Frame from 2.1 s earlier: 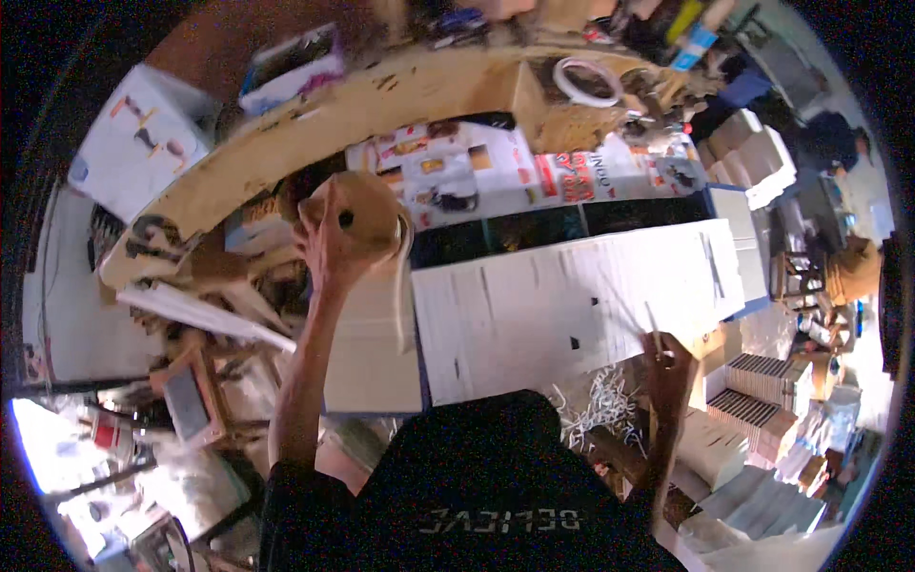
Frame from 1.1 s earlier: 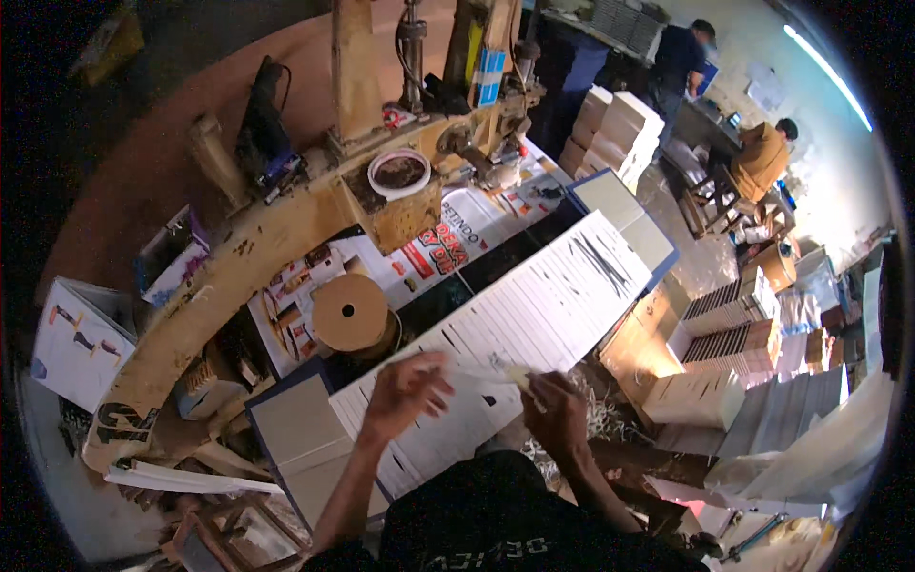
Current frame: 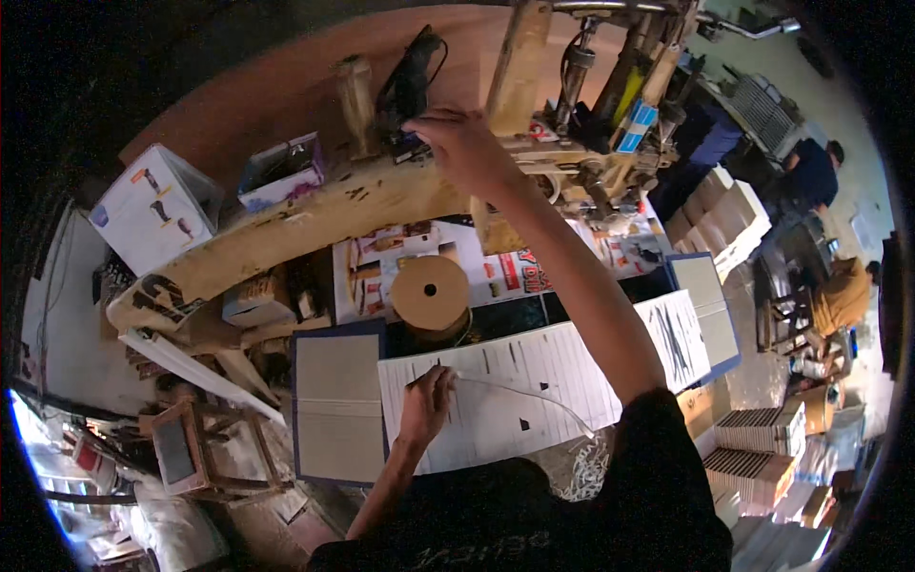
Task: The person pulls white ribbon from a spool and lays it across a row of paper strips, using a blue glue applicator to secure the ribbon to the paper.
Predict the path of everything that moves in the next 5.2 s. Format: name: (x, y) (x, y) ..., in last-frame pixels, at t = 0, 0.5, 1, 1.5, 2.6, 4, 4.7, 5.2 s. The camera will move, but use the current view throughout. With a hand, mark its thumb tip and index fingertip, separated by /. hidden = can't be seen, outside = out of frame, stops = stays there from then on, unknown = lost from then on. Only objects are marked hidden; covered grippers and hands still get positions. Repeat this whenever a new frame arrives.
length of white ribbon: (529, 395) (519, 383) (539, 407) (664, 371) (607, 367) (597, 369) (604, 362) (591, 366)
blue lighter-shaped glue applicator: (407, 144) hidden hidden hidden (571, 380) (533, 402) stops
left hand: (445, 377)/(448, 377) (438, 373)/(442, 380) (417, 300)/(422, 276) (544, 348)/(535, 312) (519, 413)/(510, 407) (525, 416)/(520, 418) (523, 411)/(517, 418) (518, 424)/(508, 432)
right hand: (432, 140)/(414, 123) (417, 212)/(413, 183) (595, 497)/(594, 499) (769, 341)/(766, 338) (560, 385)/(565, 372) (549, 423)/(540, 399) (534, 421)/(536, 407) (539, 428)/(537, 401)

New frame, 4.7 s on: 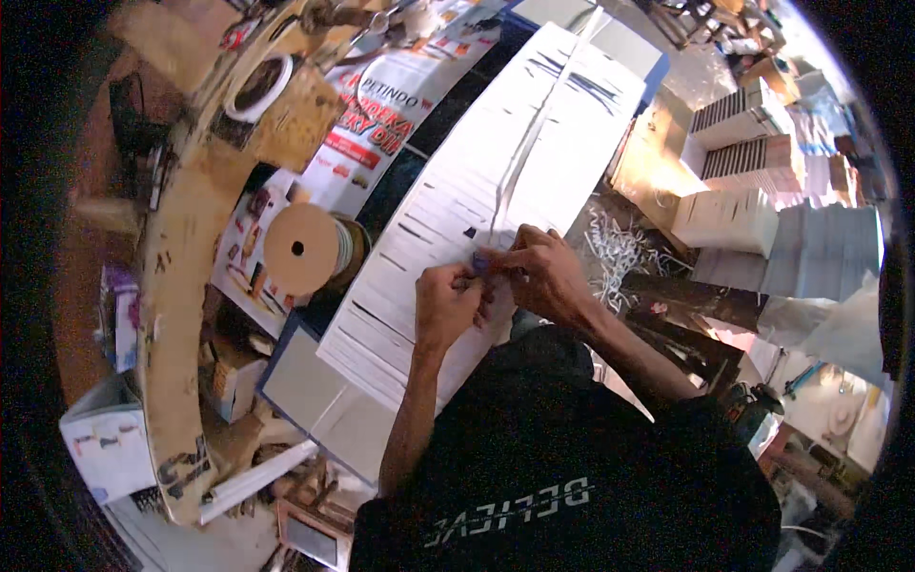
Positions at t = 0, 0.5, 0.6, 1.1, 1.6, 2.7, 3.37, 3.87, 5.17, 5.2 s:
length of white ribbon: (518, 160) (506, 177) (506, 181) (504, 180) (501, 185) (495, 349) (505, 286) (501, 314) (521, 196) (523, 192)
blue lighter-shaped glue applicator: (482, 263) (480, 267) (481, 268) (481, 258) (477, 255) (606, 64) (702, 79) (542, 243) (495, 247) (494, 244)
left hand: (479, 278)/(480, 289) (483, 296)/(483, 310) (481, 307)/(481, 323) (488, 311)/(491, 305) (474, 324)/(469, 333) (337, 498)/(333, 497) (399, 469)/(392, 447) (421, 420)/(414, 421) (449, 321)/(443, 318) (448, 321)/(444, 318)
right hand: (498, 278)/(489, 261) (510, 279)/(482, 258) (510, 278)/(482, 256) (510, 269)/(481, 249) (502, 263)/(477, 245) (613, 96)/(616, 84) (662, 36)/(663, 27) (529, 258)/(534, 242) (482, 256)/(487, 242) (480, 252)/(482, 237)

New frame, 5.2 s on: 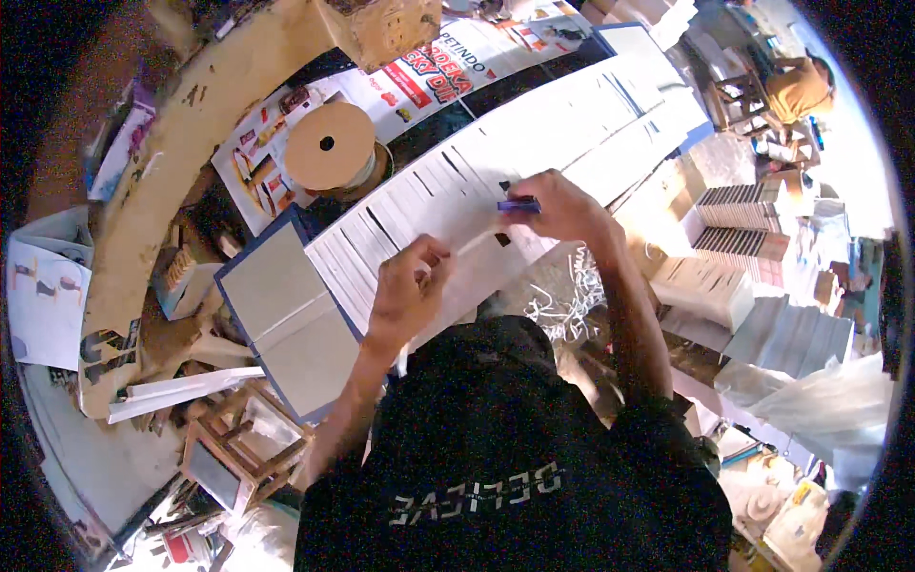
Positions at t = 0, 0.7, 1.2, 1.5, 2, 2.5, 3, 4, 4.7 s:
length of white ribbon: (563, 169) (535, 174) (518, 184) (467, 265) (458, 251) (488, 233) (439, 289) (368, 305) (423, 273)
blue lighter-shaped glue applicator: (518, 206) (469, 233) (485, 206) (488, 204) (491, 200) (488, 209) (494, 203) (471, 192) (507, 175)
left hand: (452, 259)/(446, 257) (461, 252)/(463, 256) (445, 291)/(444, 305) (371, 390)/(370, 397) (385, 291)/(365, 258) (474, 253)/(468, 251) (331, 427)/(331, 430) (459, 250)/(444, 256) (277, 436)/(272, 430)
right hand: (503, 208)/(509, 196) (494, 250)/(477, 221) (508, 228)/(493, 200) (510, 226)/(495, 198) (515, 224)/(502, 194) (508, 230)/(489, 198) (519, 224)/(497, 194) (503, 217)/(474, 185) (534, 198)/(512, 167)

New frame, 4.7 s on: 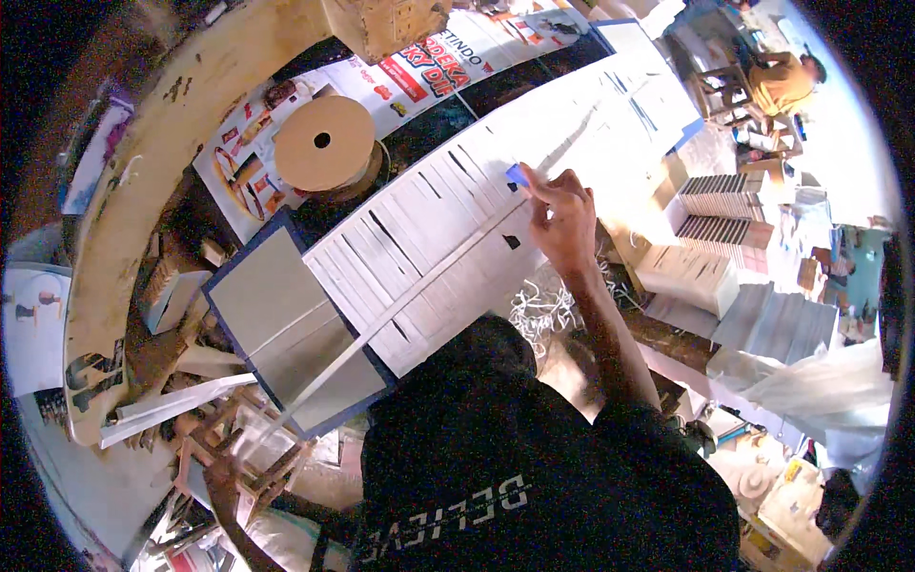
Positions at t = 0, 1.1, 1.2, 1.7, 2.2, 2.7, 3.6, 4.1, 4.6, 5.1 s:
length of white ribbon: (429, 275) (477, 249) (467, 257) (414, 315) (315, 470) (327, 452) (204, 427) (414, 445) (573, 382) (587, 301)
blue lighter-shaped glue applicator: (518, 174) (519, 180) (523, 182) (521, 171) (524, 133) outside stops
left hand: (278, 448)/(272, 442) (323, 423)/(318, 425) (309, 450)/(304, 450) (285, 505)/(283, 495) (306, 494)/(300, 485) (278, 425)/(275, 412) (209, 468)/(204, 430) (168, 509)/(163, 486) (533, 361)/(532, 347) (579, 119)/(580, 149)
right hand: (542, 198)/(521, 166) (540, 202)/(526, 173) (545, 205)/(528, 173) (547, 193)/(527, 162) (539, 139)/(525, 120) outside (509, 466)/(471, 416) (588, 355)/(572, 343) (600, 363)/(605, 354) (576, 440)/(564, 444)

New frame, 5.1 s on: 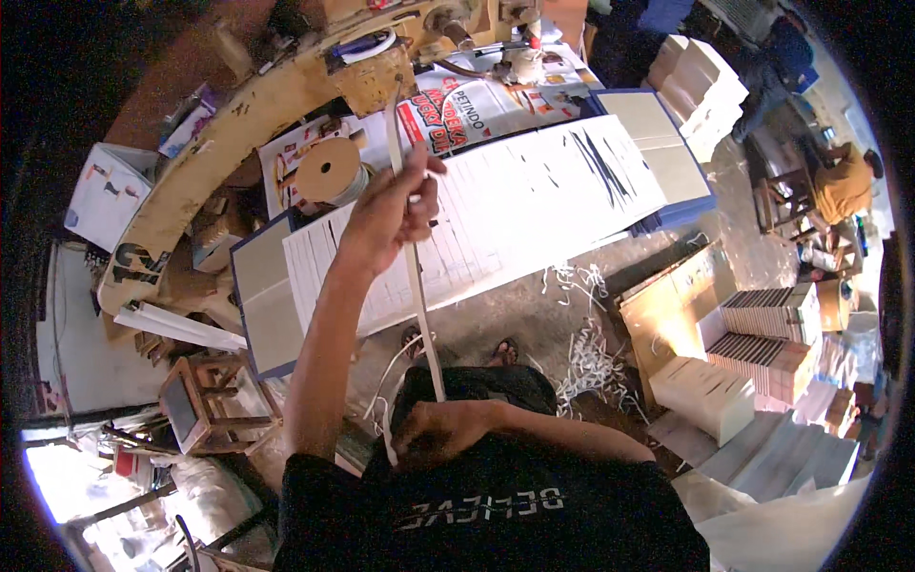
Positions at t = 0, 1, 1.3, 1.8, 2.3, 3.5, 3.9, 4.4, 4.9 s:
length of white ribbon: (422, 315) (509, 262) (490, 288) (469, 310) (485, 310) (611, 270) (619, 266) (622, 253) (610, 255)
left hand: (419, 153)/(439, 182) (505, 309)/(497, 278) (472, 299)/(479, 280) (447, 317)/(456, 305) (462, 330)/(471, 316) (598, 269)/(587, 221) (612, 267)/(604, 212) (613, 255)/(599, 187) (605, 263)/(596, 231)
right hand: (412, 467)/(404, 467) (533, 299)/(527, 234) (521, 321)/(504, 264) (500, 336)/(495, 290) (504, 340)/(489, 307) (631, 274)/(626, 262) (631, 271)/(628, 254) (632, 251)/(631, 240) (634, 253)/(631, 240)

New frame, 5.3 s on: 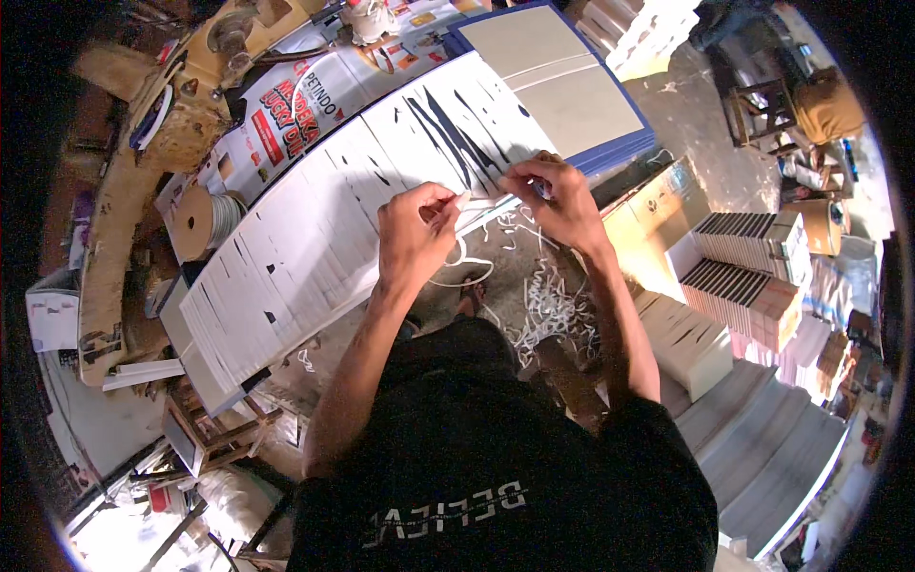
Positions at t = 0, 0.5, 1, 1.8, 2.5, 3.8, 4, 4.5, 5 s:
length of white ribbon: (460, 246) (462, 252) (462, 257) (468, 259) (463, 253) (428, 239) (423, 242) (407, 251) (407, 268)
left hand: (458, 205)/(453, 200) (466, 212)/(463, 207) (476, 203)/(458, 205) (472, 203)/(461, 206) (456, 230)/(450, 219) (390, 254)/(383, 255) (392, 258)/(384, 259) (388, 253)/(381, 251) (395, 252)/(385, 250)
right hand: (513, 186)/(511, 176) (509, 191)/(505, 183) (510, 189)/(499, 179) (531, 187)/(519, 167) (515, 206)/(494, 196) (512, 209)/(491, 195) (509, 211)/(486, 198) (487, 226)/(466, 219) (475, 234)/(456, 228)

